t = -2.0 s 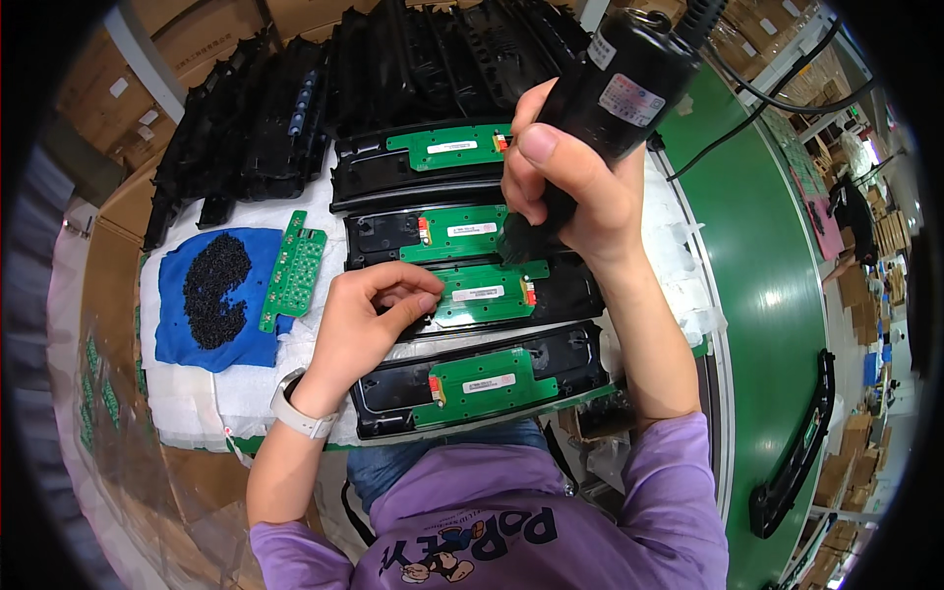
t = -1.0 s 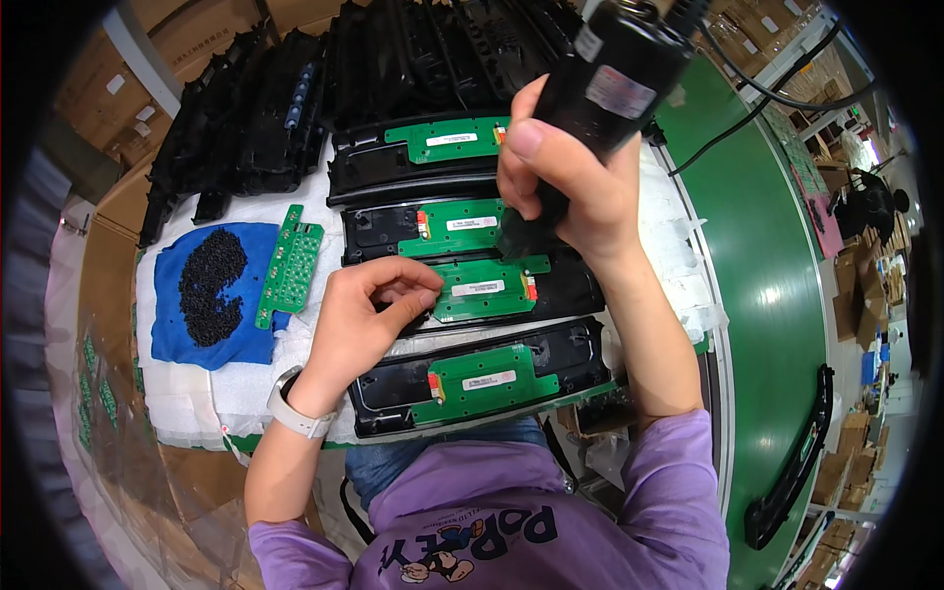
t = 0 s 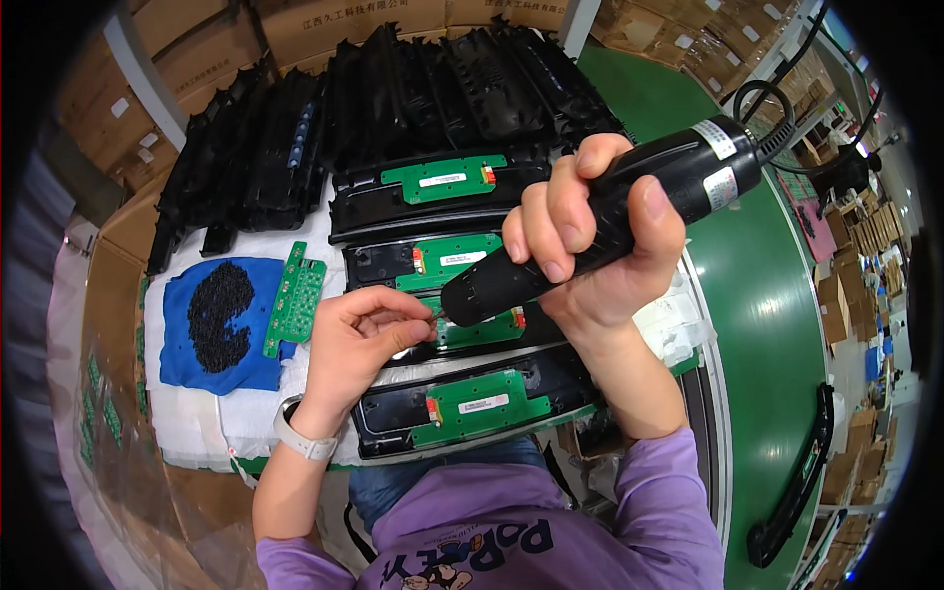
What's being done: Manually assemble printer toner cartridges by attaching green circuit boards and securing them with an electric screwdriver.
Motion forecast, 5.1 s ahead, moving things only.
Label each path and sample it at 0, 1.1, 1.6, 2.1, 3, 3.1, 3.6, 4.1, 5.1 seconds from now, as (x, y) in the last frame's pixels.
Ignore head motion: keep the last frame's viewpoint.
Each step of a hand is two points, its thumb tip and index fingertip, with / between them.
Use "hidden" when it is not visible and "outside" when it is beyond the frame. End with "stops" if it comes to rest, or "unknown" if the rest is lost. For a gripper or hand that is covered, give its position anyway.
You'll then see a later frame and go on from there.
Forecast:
black electric screwdriver: (612, 214) (615, 193) (622, 165) (603, 163) (667, 241) (661, 242) (628, 265) (599, 198) (597, 205)
left hand: (423, 325)/(423, 315) (195, 332)/(193, 333) (200, 317)/(199, 319) (284, 274)/(298, 280) (446, 301)/(454, 291) (443, 304)/(450, 294) (431, 313)/(439, 306) (432, 316)/(435, 313) (440, 313)/(450, 302)
right hand: (654, 181)/(600, 153) (537, 219)/(544, 184) (552, 185)/(554, 163) (528, 197)/(544, 180) (757, 237)/(696, 177) (750, 237)/(682, 178) (726, 276)/(659, 213) (571, 214)/(541, 184) (542, 229)/(535, 187)

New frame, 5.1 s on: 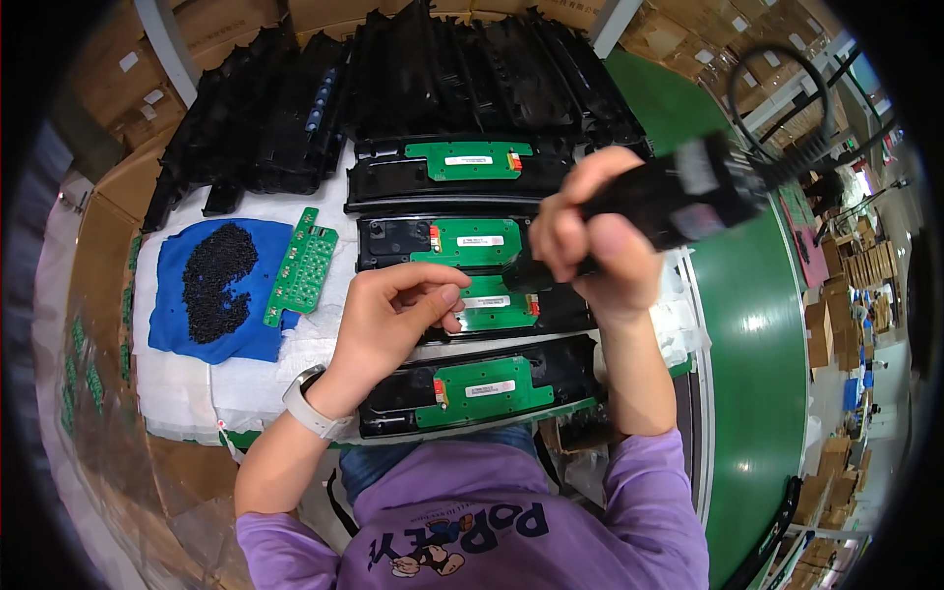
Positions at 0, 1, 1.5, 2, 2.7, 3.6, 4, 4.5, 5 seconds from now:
black electric screwdriver: (642, 209) (653, 247) (656, 249) (698, 194) (662, 182) (666, 247) (681, 227) (667, 210) (660, 221)
left hand: (456, 294)/(466, 284) (446, 290)/(454, 275) (446, 290)/(452, 270) (423, 262)/(435, 255) (444, 284)/(449, 284) (466, 312)/(475, 298) (485, 342)/(488, 297) (458, 347)/(467, 299) (454, 348)/(464, 302)
right hand: (588, 225)/(582, 183) (736, 237)/(684, 185) (740, 242)/(691, 188) (687, 186)/(656, 162) (614, 184)/(605, 175) (740, 235)/(689, 193) (713, 219)/(657, 187) (614, 236)/(597, 213) (587, 256)/(583, 223)

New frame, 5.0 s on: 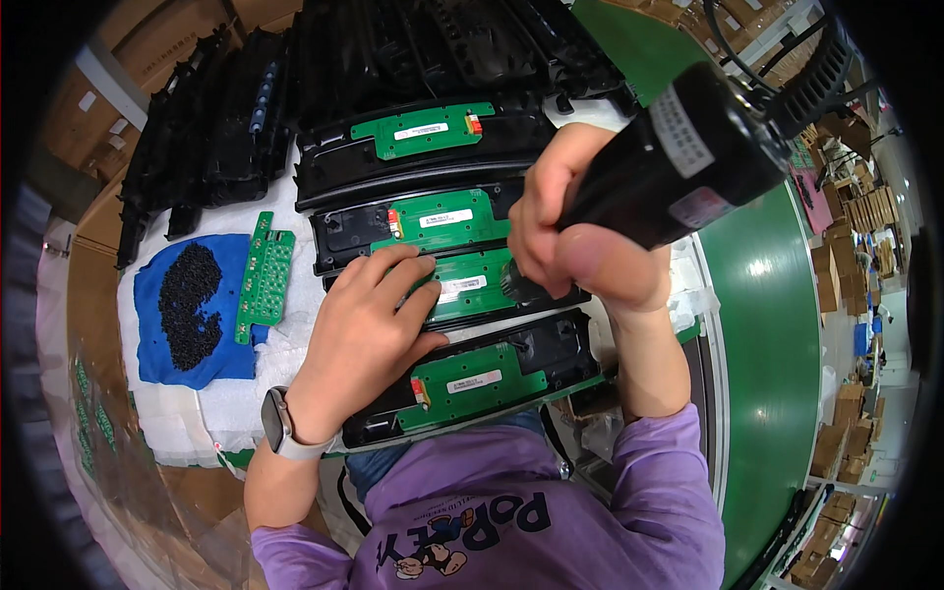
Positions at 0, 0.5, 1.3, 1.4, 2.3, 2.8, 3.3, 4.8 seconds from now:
black electric screwdriver: (649, 180) (703, 175) (770, 223) (753, 216) (739, 219) (573, 218) (689, 221) (658, 267)
black plastic panel with green circuit board: (459, 288) (459, 282) (446, 216) stops
black plastic panel with green circuit board: (469, 381) (469, 381) (469, 381) (473, 370) (448, 295) stops
left hand: (432, 340)/(434, 291) (436, 331)/(435, 290) (453, 374)/(454, 323) (456, 430)/(469, 380) (187, 312)/(176, 309) (171, 282)/(171, 291) (291, 248)/(315, 251) (406, 284)/(425, 285)
right hand: (552, 237)/(549, 191) (666, 227)/(634, 178) (846, 242)/(812, 169) (840, 242)/(803, 166) (818, 216)/(772, 160) (540, 286)/(512, 240) (785, 225)/(702, 146) (786, 281)/(718, 190)

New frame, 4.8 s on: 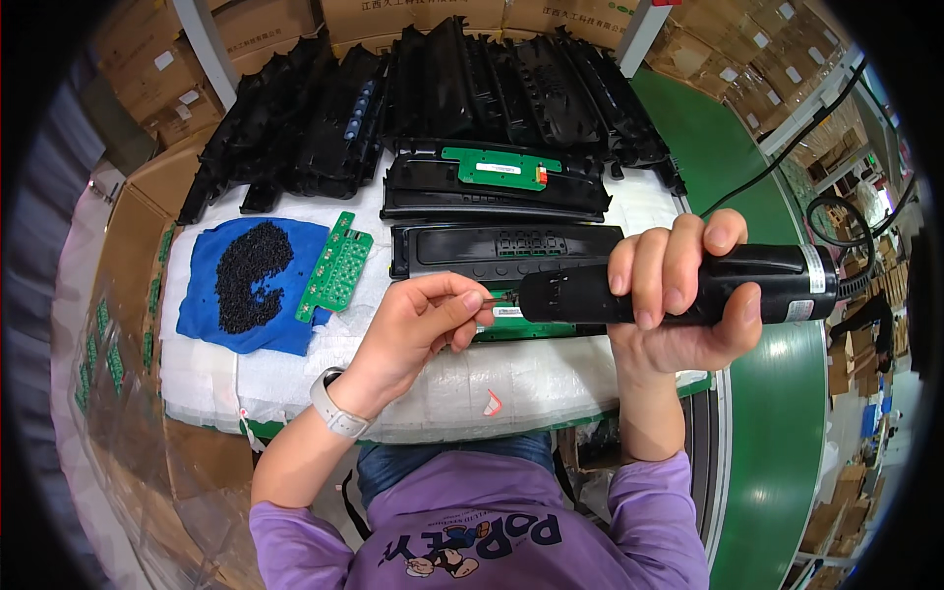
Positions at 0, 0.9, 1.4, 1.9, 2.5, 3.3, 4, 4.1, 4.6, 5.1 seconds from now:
black electric screwdriver: (679, 288) (669, 288) (587, 192) (539, 171) (647, 237) (632, 228) (589, 226) (586, 230) (648, 246) (644, 250)
left hand: (476, 296)/(489, 301) (470, 315)/(480, 313) (442, 290)/(452, 280) (450, 293)/(457, 283) (455, 308)/(462, 295) (451, 296)/(459, 287) (454, 293)/(464, 289) (454, 291)/(464, 288) (454, 302)/(463, 291) (461, 326)/(469, 310)
right hand: (766, 299)/(720, 237) (763, 296)/(712, 226) (532, 195)/(519, 173) (456, 213)/(470, 200) (728, 211)/(669, 173) (674, 186)/(611, 170) (488, 291)/(502, 249) (485, 294)/(498, 251) (737, 216)/(675, 175) (719, 205)/(665, 168)

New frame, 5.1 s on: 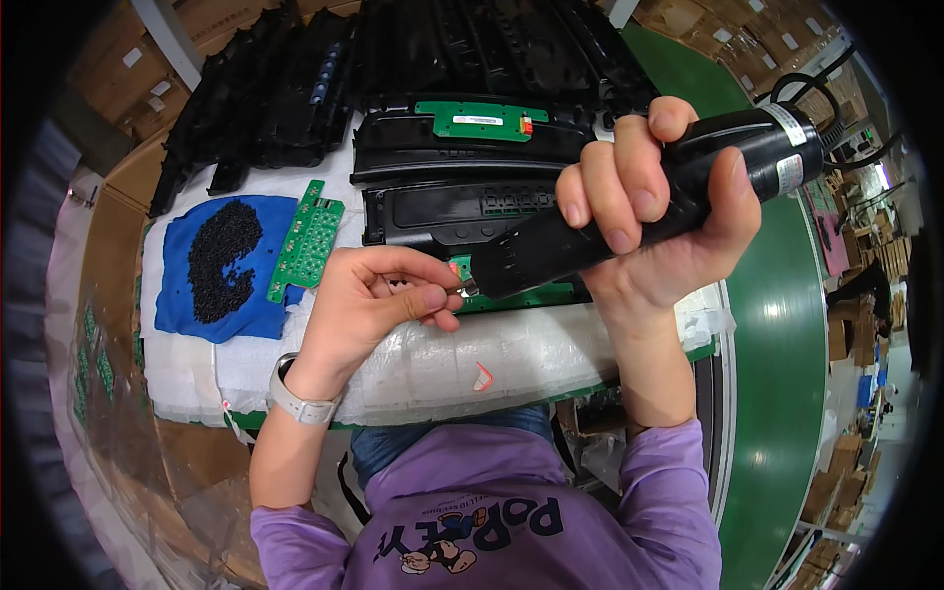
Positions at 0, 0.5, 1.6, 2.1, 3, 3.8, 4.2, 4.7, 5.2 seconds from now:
black electric screwdriver: (652, 201) (642, 242) (656, 215) (655, 218) (642, 152) (651, 159) (660, 200) (649, 200) (650, 192)
left hand: (442, 295)/(450, 276) (390, 231)/(417, 222) (427, 254)/(428, 265) (446, 277)/(441, 283) (373, 226)/(392, 216) (428, 248)/(433, 254) (452, 282)/(449, 275) (448, 277)/(451, 276) (434, 262)/(450, 264)
right hand: (739, 151)/(674, 103) (549, 331)/(530, 229) (778, 191)/(712, 127) (780, 192)/(719, 126) (589, 149)/(563, 128) (602, 172)/(569, 136) (768, 169)/(709, 115) (746, 160)/(679, 115) (738, 139)/(687, 111)

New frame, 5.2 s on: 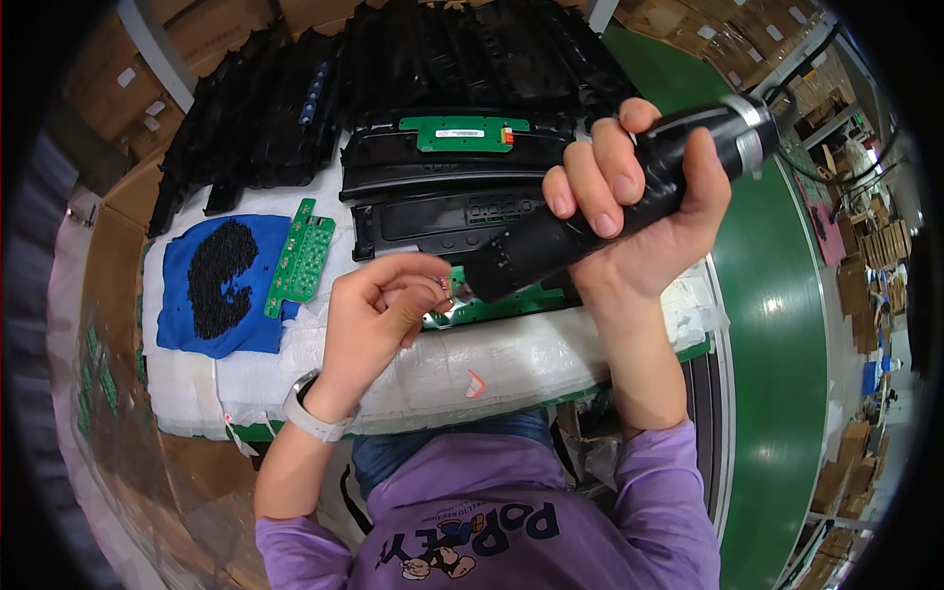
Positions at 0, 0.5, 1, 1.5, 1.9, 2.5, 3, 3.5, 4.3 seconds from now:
black electric screwdriver: (625, 195) (644, 155) (626, 154) (659, 207) (656, 219) (651, 210) (690, 193) (672, 214) (680, 229)
left hand: (423, 273)/(438, 276) (381, 268)/(385, 245) (399, 252)/(420, 254) (433, 280)/(435, 278) (450, 311)/(450, 304) (454, 315)/(463, 329) (409, 288)/(419, 278) (211, 278)/(205, 274) (419, 301)/(431, 299)
right hand: (712, 134)/(657, 112) (580, 163)/(565, 147) (549, 180)/(557, 168) (743, 174)/(685, 135) (750, 193)/(693, 148) (704, 160)/(648, 139) (712, 185)/(636, 154) (586, 249)/(578, 204) (776, 232)/(694, 164)

